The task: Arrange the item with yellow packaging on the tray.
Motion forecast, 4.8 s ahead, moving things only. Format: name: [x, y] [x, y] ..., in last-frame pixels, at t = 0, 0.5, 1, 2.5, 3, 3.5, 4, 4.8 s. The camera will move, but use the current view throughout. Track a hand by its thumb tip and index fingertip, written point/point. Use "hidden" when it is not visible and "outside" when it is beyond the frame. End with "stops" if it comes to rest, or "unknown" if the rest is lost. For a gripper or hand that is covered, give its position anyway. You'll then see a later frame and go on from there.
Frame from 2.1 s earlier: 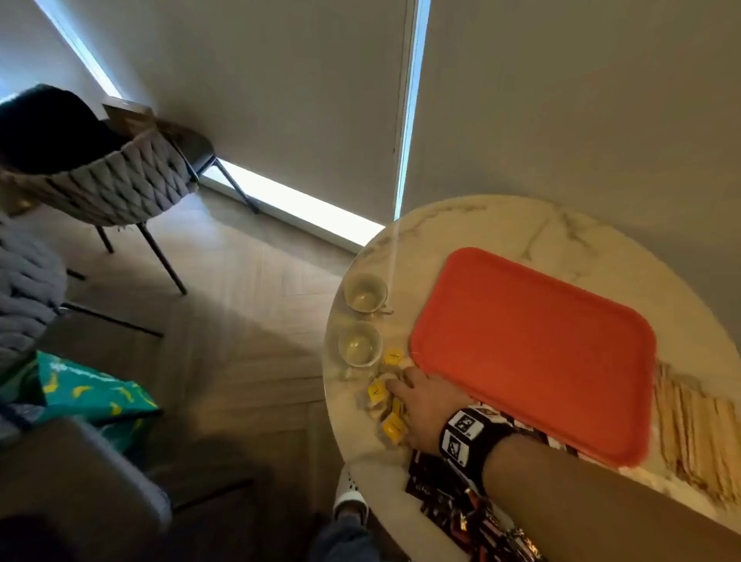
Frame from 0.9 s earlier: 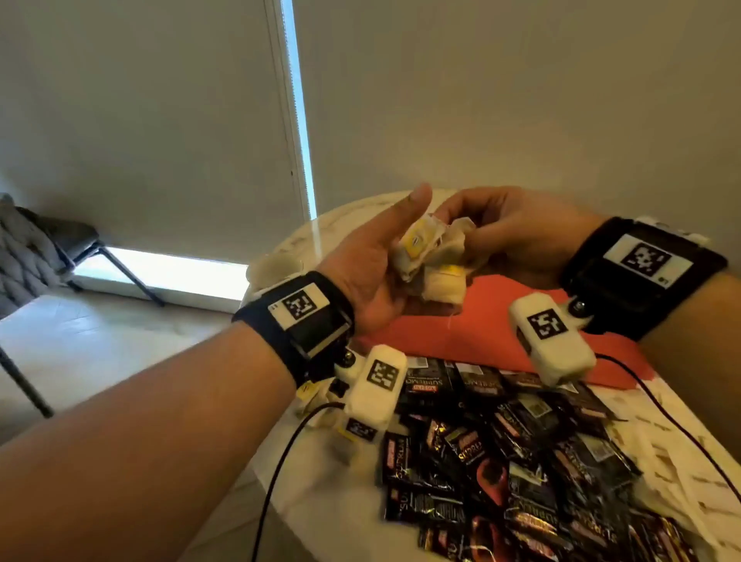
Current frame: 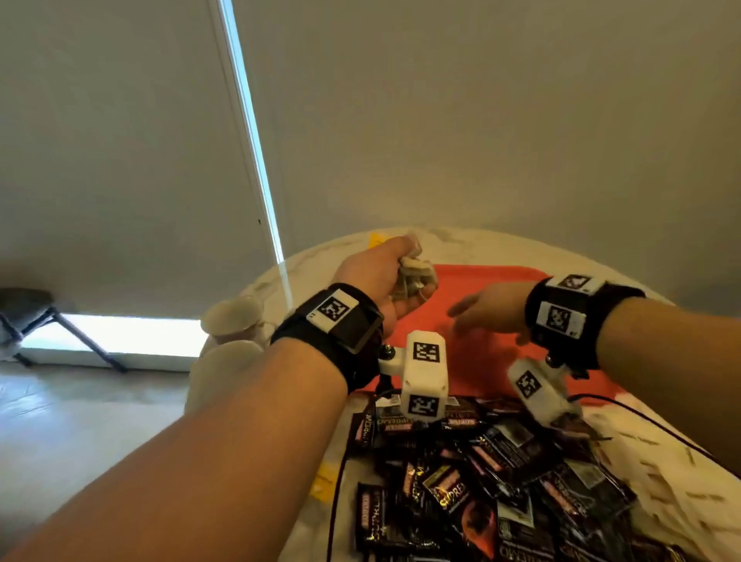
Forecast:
bunch of yellow-tagged tea bags: [408, 271] [385, 293] [362, 271] [288, 207] [291, 198] [289, 203] [293, 200] [319, 215]
tea bag with yellow tag: hidden hidden hidden [363, 235] [356, 272] stops
white tea bag: hidden hidden hidden [382, 323] [382, 323] [382, 323] [382, 323] [364, 235]
left hand: [418, 241]/[420, 254] [383, 255]/[398, 273] [353, 236]/[382, 244] [315, 192]/[299, 194] [313, 187]/[304, 192] [314, 192]/[305, 196] [317, 187]/[313, 197] [350, 211]/[335, 204]
right hand: [451, 323]/[450, 311] [431, 292]/[432, 295] [380, 251]/[379, 252] [367, 249]/[371, 244] [364, 273]/[369, 274] [368, 268]/[370, 267] [371, 274]/[372, 277] [367, 223]/[370, 221]

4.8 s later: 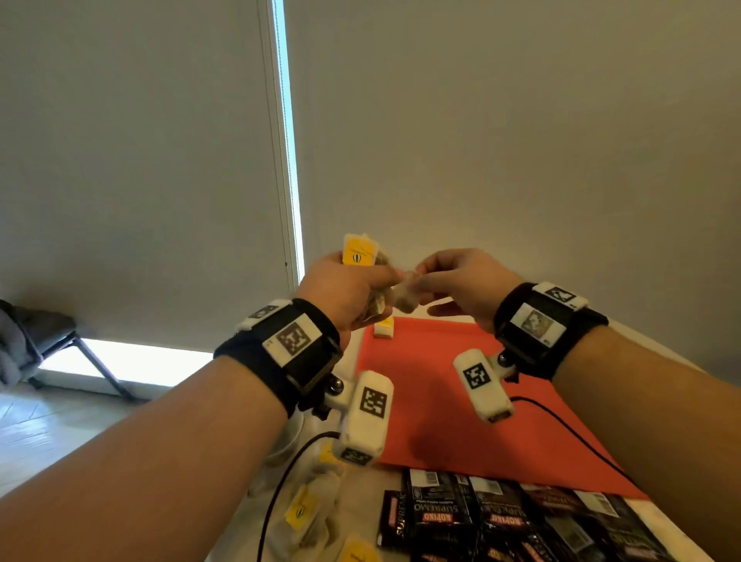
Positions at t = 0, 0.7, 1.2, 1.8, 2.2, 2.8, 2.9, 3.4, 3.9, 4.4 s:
bunch of yellow-tagged tea bags: [367, 273] [344, 261] [334, 260] [338, 263] [361, 283] [387, 327] [384, 319] [366, 272] [346, 261] [338, 263]
white tea bag: [405, 293] [398, 304] [380, 336] [380, 338] [381, 340] [381, 340] [381, 340] [381, 340] [381, 340] hidden
tea bag with yellow tag: hidden hidden hidden hidden hidden [397, 270] [419, 250] [405, 270] [390, 312] [381, 345]
left hand: [399, 273]/[383, 264] [371, 255]/[355, 250] [359, 255]/[346, 256] [362, 257]/[350, 259] [386, 286]/[377, 280] [414, 312]/[402, 302] [408, 311]/[399, 307] [395, 272]/[378, 259] [370, 263]/[353, 253] [359, 263]/[346, 256]
right hand: [412, 283]/[414, 282] [409, 316]/[417, 297] [387, 343]/[393, 331] [393, 327]/[393, 329] [391, 272]/[389, 279] [413, 259]/[407, 262] [430, 241]/[425, 243] [408, 258]/[406, 268] [397, 322]/[402, 316] [386, 354]/[391, 352]

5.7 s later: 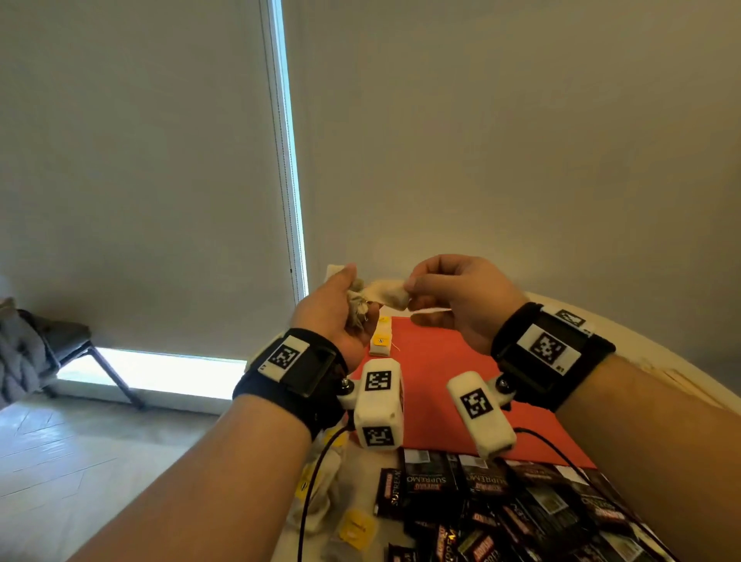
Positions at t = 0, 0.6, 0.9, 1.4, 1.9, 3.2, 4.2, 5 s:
bunch of yellow-tagged tea bags: [353, 299] [364, 296] [364, 289] [330, 287] [355, 234] [328, 250] [324, 261] [324, 266]
white tea bag: [389, 293] [394, 291] [397, 290] [437, 215] [406, 252] [368, 278] [380, 354] [377, 354]
left hand: [358, 266]/[367, 288] [388, 281]/[380, 290] [388, 295]/[380, 279] [349, 274]/[346, 280] [386, 223]/[366, 220] [352, 256]/[339, 244] [343, 260]/[329, 255] [343, 264]/[329, 259]
right hand: [407, 288]/[411, 281] [394, 293]/[399, 284] [401, 274]/[401, 276] [434, 207]/[439, 202] [405, 238]/[399, 237] [376, 281]/[377, 276] [391, 351]/[393, 350] [396, 326]/[394, 332]

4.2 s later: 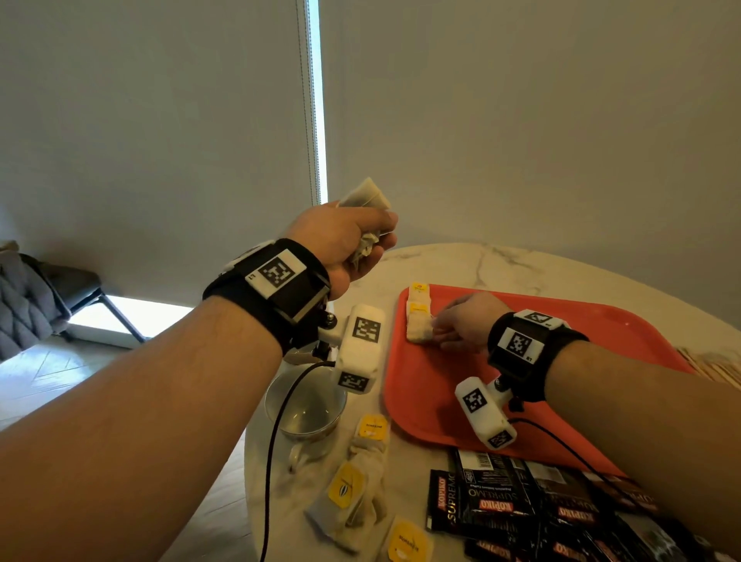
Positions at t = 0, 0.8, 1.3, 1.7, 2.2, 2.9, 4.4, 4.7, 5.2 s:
bunch of yellow-tagged tea bags: [366, 217] [365, 222] [393, 230] [438, 266] [437, 271] [452, 306] [391, 208] [383, 216] [375, 222]
white tea bag: hidden hidden hidden hidden hidden [505, 223] [438, 265] [431, 329] [419, 341]
left hand: [392, 215]/[371, 208] [390, 221]/[370, 214] [411, 217]/[405, 217] [459, 261]/[449, 248] [469, 245]/[457, 258] [458, 310]/[452, 284] [401, 190]/[385, 195] [391, 201]/[375, 203] [381, 207]/[367, 210]
right hand: [434, 326]/[437, 325] [439, 297]/[436, 304] [448, 237]/[445, 246] [479, 240]/[480, 244] [493, 283]/[493, 263] [500, 221]/[501, 224] [444, 287]/[452, 280] [438, 340]/[443, 343] [429, 339]/[433, 347]

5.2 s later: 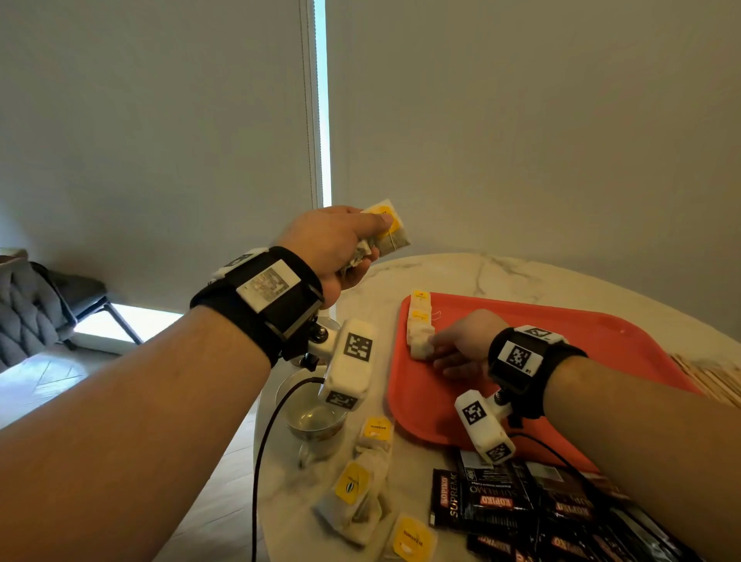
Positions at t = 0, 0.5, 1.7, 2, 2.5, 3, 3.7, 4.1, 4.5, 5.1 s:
bunch of yellow-tagged tea bags: [380, 232] [383, 231] [492, 282] [473, 292] [440, 282] [431, 286] [418, 276] [385, 238] [393, 234] [363, 247]
tea bag with yellow tag: hidden hidden hidden hidden [460, 299] [482, 248] [486, 237] [460, 246] [444, 252] [428, 327]
left hand: [386, 218]/[373, 220] [390, 216]/[379, 220] [486, 262]/[493, 277] [456, 272]/[476, 278] [436, 272]/[447, 273] [422, 248]/[447, 265] [433, 282]/[425, 261] [405, 232]/[387, 223] [426, 218]/[403, 223] [386, 261]/[369, 244]
right hand: [430, 345]/[435, 352] [443, 340]/[441, 348] [496, 319]/[508, 307] [490, 302]/[496, 308] [478, 302]/[485, 293] [490, 257]/[498, 246] [481, 233]/[484, 229] [467, 227]/[465, 235] [450, 229]/[449, 233] [434, 341]/[448, 329]

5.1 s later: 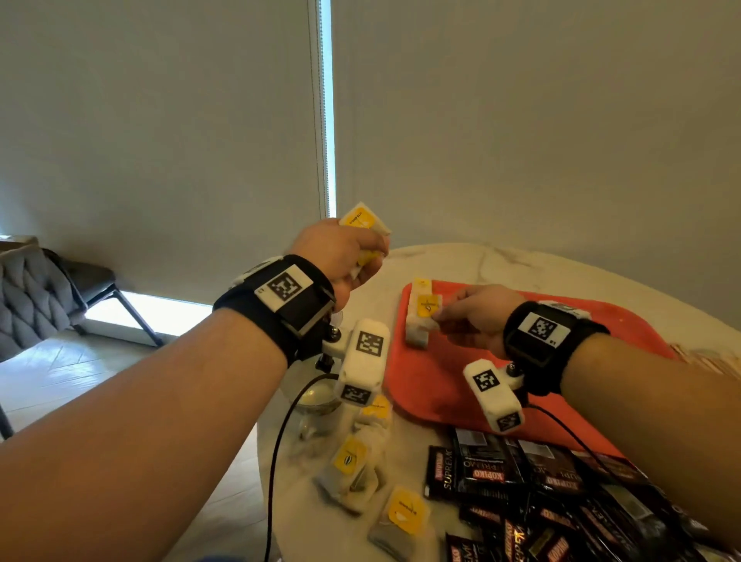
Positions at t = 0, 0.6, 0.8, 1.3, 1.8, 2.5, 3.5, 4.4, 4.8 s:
bunch of yellow-tagged tea bags: [365, 232] [365, 233] [378, 242] [412, 306] [408, 231] [365, 275] [363, 287] [410, 266] [394, 283]
tea bag with yellow tag: [427, 311] [415, 336] stops
tea bag with yellow tag: hidden hidden hidden [460, 261] [472, 242] [435, 341] [415, 352] [431, 356] [431, 356]
tea bag with yellow tag: hidden hidden hidden hidden hidden hidden hidden [434, 281] [472, 245]
left hand: [387, 245]/[371, 229] [384, 240]/[367, 230] [387, 240]/[379, 239] [432, 296]/[424, 267] [453, 230]/[442, 227] [377, 263]/[380, 249] [368, 273]/[377, 257] [426, 270]/[420, 250] [412, 262]/[411, 266]
right hand: [433, 325]/[447, 313] [426, 339]/[430, 342] [431, 319]/[434, 323] [460, 256]/[467, 255] [468, 247]/[466, 247] [440, 351]/[448, 348] [417, 352]/[427, 361] [447, 264]/[452, 282] [479, 236]/[491, 229]

